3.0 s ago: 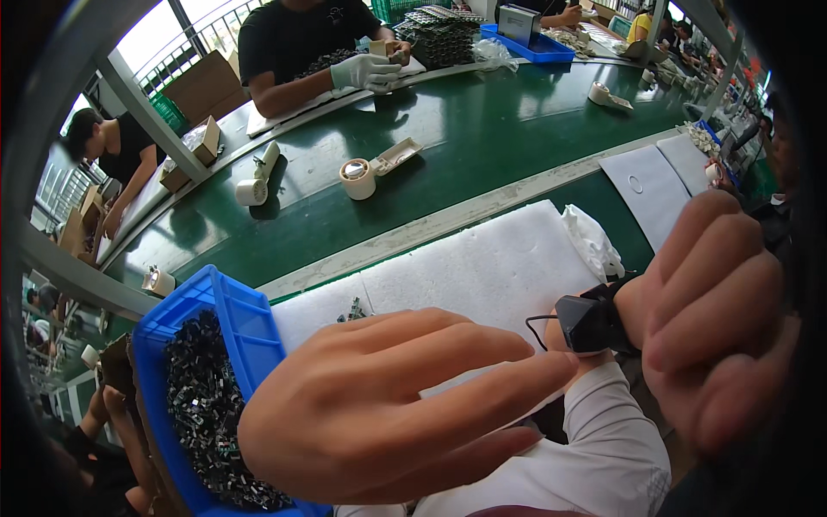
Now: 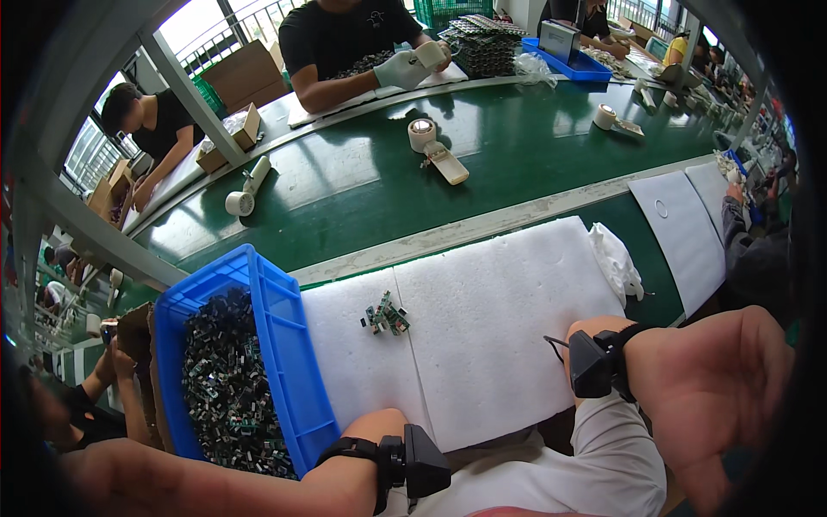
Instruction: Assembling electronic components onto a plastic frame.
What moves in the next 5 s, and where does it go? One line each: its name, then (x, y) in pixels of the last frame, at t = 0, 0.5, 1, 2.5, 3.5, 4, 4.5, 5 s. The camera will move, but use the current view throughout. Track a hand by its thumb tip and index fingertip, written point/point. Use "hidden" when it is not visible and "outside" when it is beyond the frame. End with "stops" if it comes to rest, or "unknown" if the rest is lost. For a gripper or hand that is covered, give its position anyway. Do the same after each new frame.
cream handheld fan with open handle: (430, 146) (430, 146) (430, 146) (430, 146) (304, 227) (376, 244) (325, 198) (325, 198)
cream handheld fan with open handle: (614, 121) (614, 121) (614, 121) (614, 121) (614, 121) (614, 121) (614, 121) (525, 127)
small green circuit board: hidden hidden hidden (366, 319) (416, 341) (421, 343) (416, 331) (430, 334)

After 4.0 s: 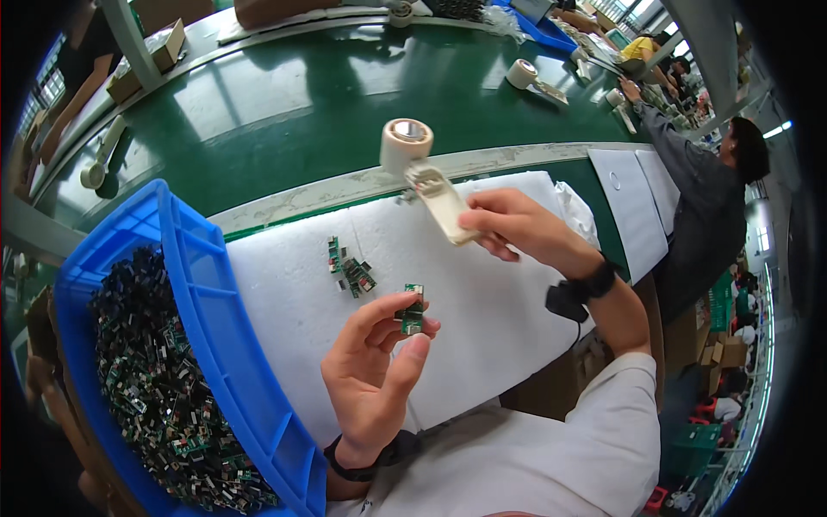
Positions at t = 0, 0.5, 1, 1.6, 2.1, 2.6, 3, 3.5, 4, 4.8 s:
cream handheld fan with open handle: (420, 171) (284, 106) stops
cream handheld fan with open handle: (530, 79) (530, 79) (516, 83) (510, 118) (510, 236) (504, 268) (503, 272) (492, 290) (482, 297) (479, 302)
small green circuit board: (412, 310) (398, 292) (414, 296) (413, 302) (418, 315) (432, 327) (509, 367) (490, 395) hidden hidden
left hand: (423, 342)/(415, 299) (405, 314)/(397, 284) (414, 317)/(412, 297) (413, 325)/(412, 307) (421, 343)/(412, 323) (432, 359)/(427, 336) (493, 390)/(508, 375) (486, 397)/(499, 380) (498, 408)/(511, 398) (497, 409)/(509, 396)
right hand: (461, 218)/(465, 238) (451, 75)/(454, 71) (523, 99)/(532, 95) (518, 128)/(524, 131) (530, 287)/(538, 279) (503, 324)/(513, 311) (502, 330)/(512, 321) (494, 346)/(502, 336) (496, 353)/(504, 342) (484, 352)/(499, 342)

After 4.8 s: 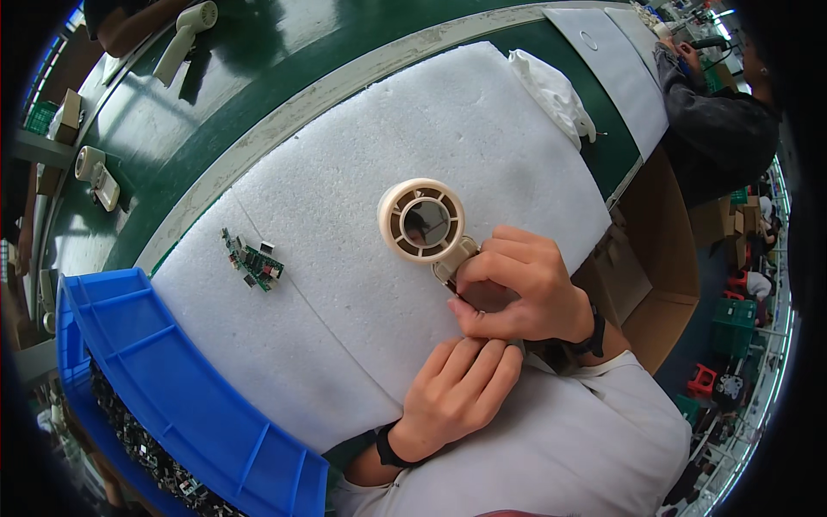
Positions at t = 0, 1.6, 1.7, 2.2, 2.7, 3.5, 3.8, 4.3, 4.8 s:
cream handheld fan with open handle: (433, 237) (429, 242) (430, 243) (430, 229) (427, 219) (414, 278) stops
left hand: (496, 362)/(505, 348) (501, 359)/(504, 349) (502, 360)/(506, 350) (493, 352)/(502, 345) (482, 352)/(489, 342) (402, 357)/(376, 331) (389, 354)/(373, 327) (383, 357)/(365, 337) (382, 355)/(370, 337)
right hand: (458, 300)/(470, 287) (459, 298)/(468, 288) (460, 299)/(468, 289) (471, 290)/(462, 272) (464, 287)/(435, 283) (451, 338)/(425, 330) (436, 340)/(417, 331) (429, 343)/(410, 335) (424, 343)/(412, 334)

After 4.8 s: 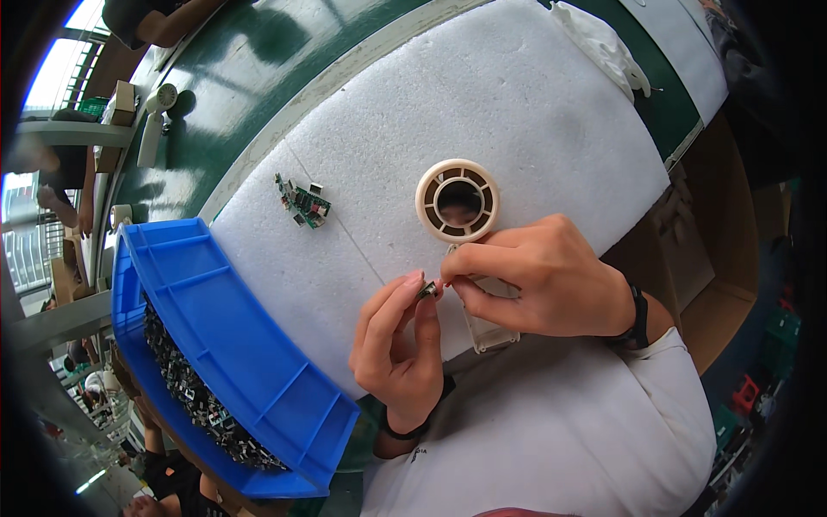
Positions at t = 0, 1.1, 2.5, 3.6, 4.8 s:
cream handheld fan with open handle: (461, 225) (469, 227) (444, 241) (454, 236) (457, 239)
small green circuit board: (428, 291) (446, 294) (437, 291) (428, 292) (428, 303)
left hand: (425, 302)/(412, 279) (427, 309)/(426, 290) (429, 319)/(417, 290) (438, 319)/(427, 289) (441, 318)/(435, 295)
right hand: (467, 290)/(454, 278) (470, 300)/(459, 286) (491, 342)/(480, 333) (471, 305)/(467, 283) (471, 304)/(483, 301)

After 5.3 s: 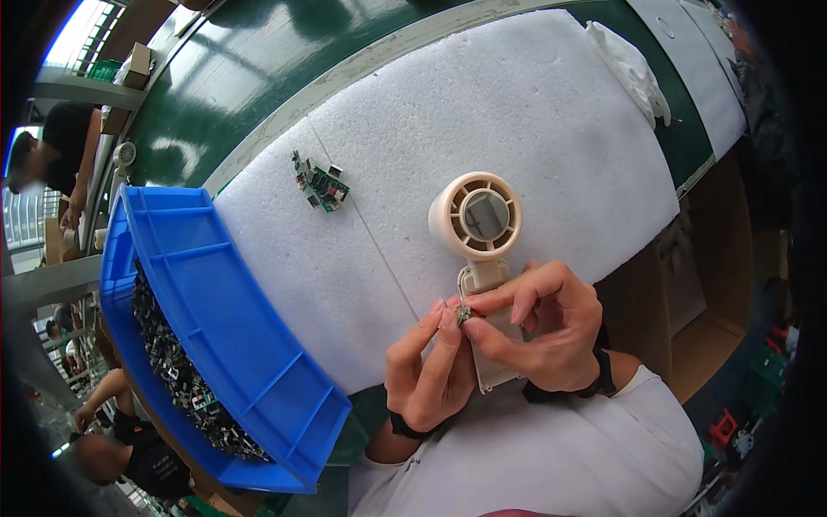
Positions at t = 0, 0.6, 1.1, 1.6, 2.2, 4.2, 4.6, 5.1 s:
cream handheld fan with open handle: (481, 242) (475, 249) (334, 14) (153, 167) stops
cream handheld fan with open handle: hidden outside outside outside outside outside (492, 201) (499, 205)
small green circuit board: (463, 314) (440, 316) (270, 19) (176, 72) stops
small green circuit board: hidden hidden hidden (339, 183) (340, 175) (446, 333) (448, 331) (451, 328)
left hand: (450, 322)/(450, 309) (452, 319)/(460, 299) (434, 298)/(408, 279) (442, 306)/(421, 297) (410, 324)/(364, 318) (453, 335)/(432, 313) (481, 349)/(499, 331) (453, 339)/(446, 315)
right hand: (472, 326)/(518, 312) (497, 284)/(521, 243) (348, 7)/outside (352, 204)/(326, 156) (357, 198)/(325, 153) (542, 302)/(549, 283) (506, 293)/(480, 278) (465, 278)/(462, 265)

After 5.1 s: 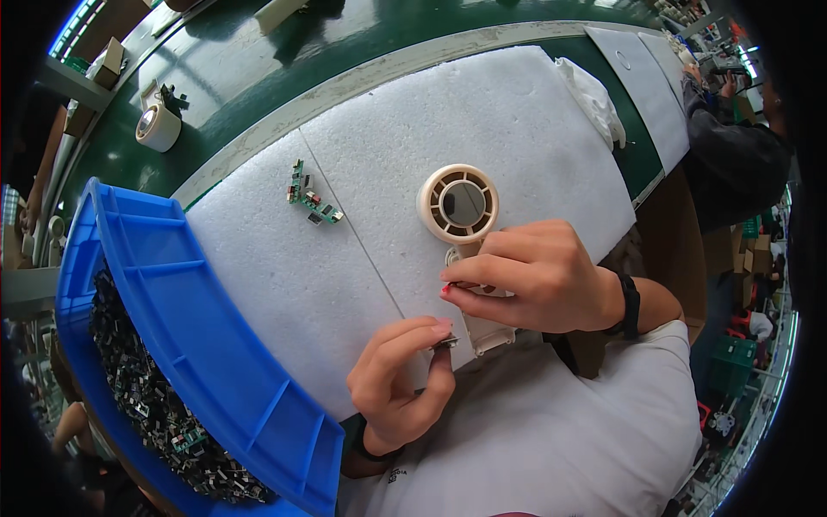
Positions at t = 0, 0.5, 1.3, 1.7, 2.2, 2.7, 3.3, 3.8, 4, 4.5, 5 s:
cream handheld fan with open handle: (465, 229) (463, 228) (455, 237) (453, 246) (455, 258) (447, 257) (442, 257) stops
small green circuit board: (445, 343) (425, 323) (423, 311) (434, 318) (446, 330) (430, 322) (431, 319) (441, 320) (444, 320) (441, 322) (449, 332)
left hand: (446, 354)/(442, 328) (425, 339)/(411, 311) (423, 330)/(408, 299) (430, 332)/(426, 307) (440, 346)/(440, 321) (431, 338)/(423, 313) (429, 340)/(421, 312) (435, 337)/(432, 311) (435, 336)/(431, 311) (435, 335)/(431, 314) (441, 344)/(436, 327)
right hand: (457, 292)/(457, 278) (456, 295)/(451, 279) (459, 302)/(459, 294) (462, 316)/(461, 306) (473, 334)/(466, 317) (485, 336)/(477, 312) (470, 348)/(453, 338) (472, 310)/(480, 301) (473, 310)/(480, 305) (471, 315)/(467, 310) (464, 333)/(467, 321)

